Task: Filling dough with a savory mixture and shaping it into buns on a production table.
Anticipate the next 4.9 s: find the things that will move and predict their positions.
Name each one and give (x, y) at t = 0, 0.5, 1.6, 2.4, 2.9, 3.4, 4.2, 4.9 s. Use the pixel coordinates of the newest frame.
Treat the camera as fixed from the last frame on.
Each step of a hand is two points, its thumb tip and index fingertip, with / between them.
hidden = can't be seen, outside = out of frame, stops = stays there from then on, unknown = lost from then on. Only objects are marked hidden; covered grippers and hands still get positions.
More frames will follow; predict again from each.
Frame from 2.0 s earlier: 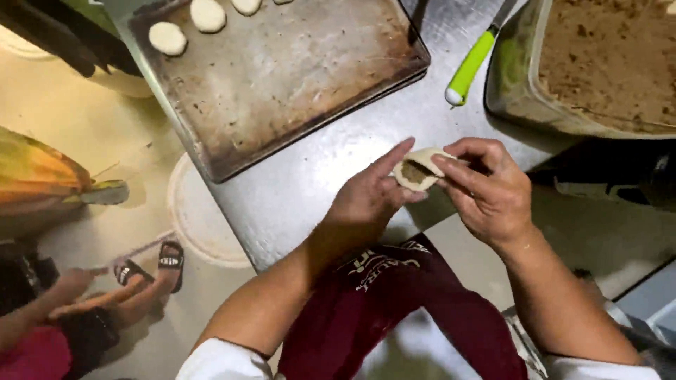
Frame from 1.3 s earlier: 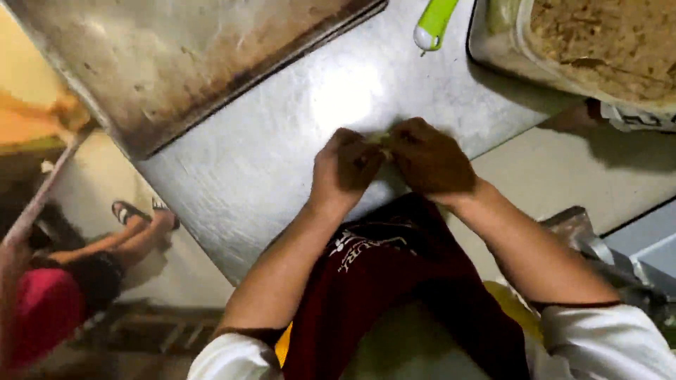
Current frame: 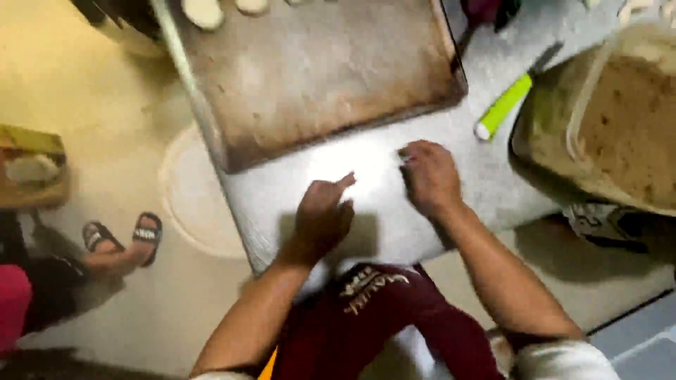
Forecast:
filled dough bun: (407, 160) (428, 95) outside stops
dough piece: hidden hidden hidden outside hidden hidden (440, 204) (446, 214)
dough piece: hidden hidden outside outside (571, 25) (367, 170) (311, 259) (290, 227)
left hand: (347, 200)/(354, 173) (340, 201)/(347, 185) outside outside (589, 29)/(583, 5) (369, 188)/(360, 152) (320, 261)/(326, 244) (435, 241)/(446, 218)
right hand: (406, 161)/(401, 152) (422, 99)/(430, 62) (652, 17)/outside (598, 24)/(601, 19) outside (546, 144)/(538, 132) (447, 203)/(443, 185) (444, 217)/(445, 199)

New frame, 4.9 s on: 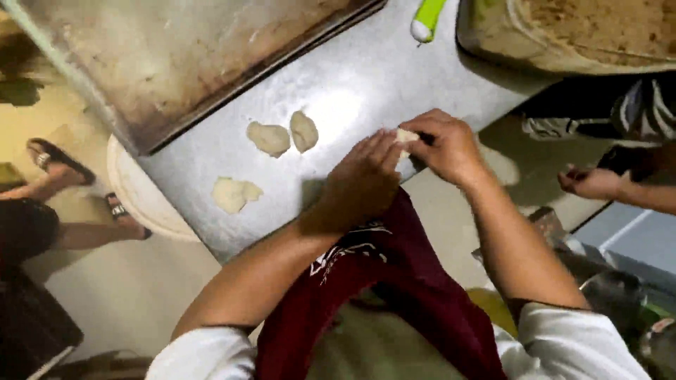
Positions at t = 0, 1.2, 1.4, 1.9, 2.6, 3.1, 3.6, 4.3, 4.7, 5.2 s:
dough piece: (405, 140) (403, 121) (395, 171) (423, 142) (393, 118) (409, 112) (498, 43) (534, 39) (611, 6) (520, 84)
metal spoon: hidden hidden hidden (596, 46) (587, 23) (604, 44) (610, 6) (641, 22) (603, 44) (632, 40)
left hand: (397, 173)/(402, 144) (400, 165)/(407, 143) (400, 184)/(399, 141) (415, 143)/(433, 113) (389, 106)/(390, 108) (399, 94)/(409, 105) (504, 49)/(490, 34) (536, 59)/(531, 24) (600, 38)/outside (512, 104)/(534, 49)
right hand: (405, 144)/(402, 124) (464, 109)/(449, 100) (427, 131)/(404, 135) (651, 43)/(639, 38) (607, 14)/(619, 20) (656, 42)/(626, 41) (666, 5)/outside (664, 35)/(672, 7) (647, 46)/(642, 42) (558, 71)/(544, 62)

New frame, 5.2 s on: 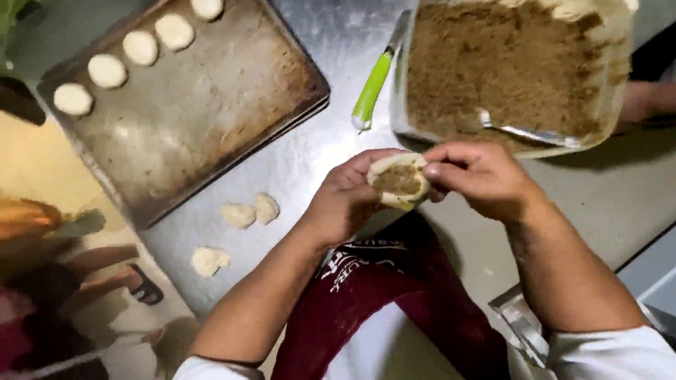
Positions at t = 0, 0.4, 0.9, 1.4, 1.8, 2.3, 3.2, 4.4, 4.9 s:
dough piece: (399, 179) (332, 186) (355, 210) (367, 195) (359, 199) (347, 203) (330, 198) hidden hidden
dough piece: (265, 208) (265, 208) (265, 208) (265, 208) (265, 208) (265, 208) (265, 208) (317, 207) (315, 212)
left hand: (389, 198)/(404, 154) (335, 229)/(314, 162) (346, 233)/(341, 203) (359, 200)/(356, 201) (361, 209)/(341, 179) (322, 230)/(293, 214) (140, 308)/(130, 297) (284, 251)/(283, 236) (351, 221)/(336, 200)
right hand: (431, 167)/(422, 159) (339, 213)/(325, 189) (362, 219)/(353, 208) (372, 204)/(365, 188) (364, 194)/(346, 174) (325, 184)/(310, 176) (312, 200)/(298, 185) (315, 215)/(299, 204) (299, 184)/(287, 178)

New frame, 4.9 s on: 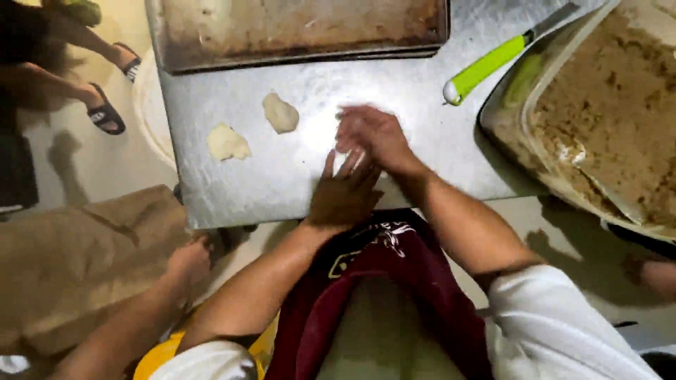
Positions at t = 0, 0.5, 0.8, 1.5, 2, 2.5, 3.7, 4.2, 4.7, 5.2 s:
dough piece: (349, 160) (377, 151) (382, 158) (368, 159) (434, 154) (588, 153) (404, 167) (395, 171) (398, 166) (360, 107)
metal spoon: (602, 188) (585, 169) (574, 170) (560, 185) (623, 189) (590, 166) (599, 188) stops
left hand: (381, 189)/(380, 161) (374, 161)/(357, 133) (381, 166)/(371, 147) (368, 157)/(365, 153) (434, 132)/(432, 136) (581, 162)/(593, 137) (409, 197)/(400, 131) (395, 171)/(387, 169) (388, 171)/(396, 139) (287, 171)/(277, 141)
right hand: (353, 123)/(344, 110) (600, 175)/(601, 164) (610, 190)/(613, 192) (609, 203)/(596, 205) outside (675, 201)/(669, 180) (428, 181)/(426, 163) (407, 176)/(403, 166) (411, 170)/(400, 136) (353, 147)/(349, 146)

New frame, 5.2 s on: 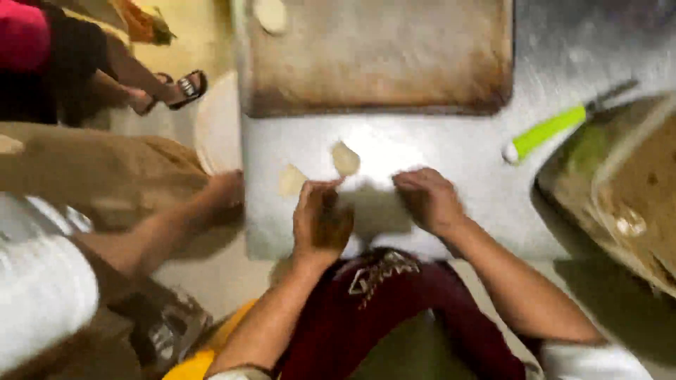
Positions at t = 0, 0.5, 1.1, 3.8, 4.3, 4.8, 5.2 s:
dough piece: (419, 159) (384, 86) (310, 3) stops
dough piece: (344, 159) (344, 159) (349, 166) (152, 179) (328, 211) (318, 209) (343, 198)
metal spoon: (650, 248) hidden hidden (626, 216) (636, 209) (646, 201) (656, 193)
left hand: (346, 212)/(342, 185) (239, 179)/(244, 166) (270, 185)/(270, 173) (99, 187)/(100, 215) (326, 222)/(323, 194) (325, 218)/(322, 200) (346, 195)/(344, 192)
right hand: (404, 192)/(400, 190) (380, 100)/(378, 64) (345, 173)/(340, 156) (653, 238)/(648, 226) unknown

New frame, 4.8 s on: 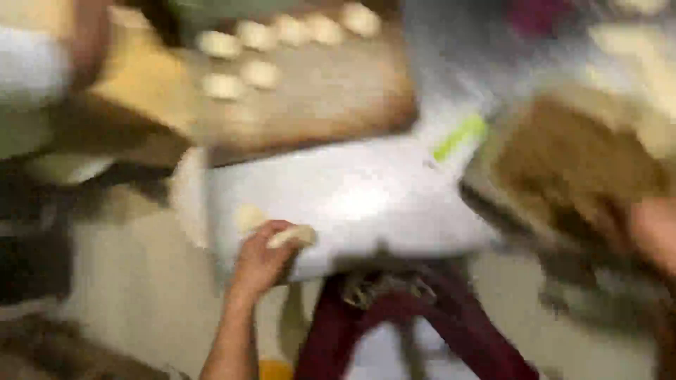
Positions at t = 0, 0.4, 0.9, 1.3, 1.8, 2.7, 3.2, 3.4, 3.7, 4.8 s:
dough piece: (293, 237) (312, 222) (334, 256) (363, 248) (506, 201) (325, 219) (354, 227) (369, 229) (372, 221) (390, 237)
metal spoon: (580, 179) (584, 169) (567, 177) (553, 184) (540, 205) hidden hidden hidden hidden hidden
left hand: (299, 244)/(295, 229) (310, 218)/(312, 217) (334, 248)/(334, 247) (359, 250)/(360, 236) (490, 213)/(501, 183) (317, 232)/(323, 203) (356, 237)/(350, 216) (377, 233)/(371, 222) (394, 255)/(390, 248) (216, 353)/(220, 337)
right hand: (619, 129)/(612, 124) (616, 213)/(616, 220) (549, 209)/(554, 215) (588, 201)/(571, 187) (577, 227)/(564, 209) (344, 212)/(341, 202) (371, 222)/(360, 217) (383, 226)/(375, 224) (383, 226)/(376, 202) (391, 250)/(394, 234)

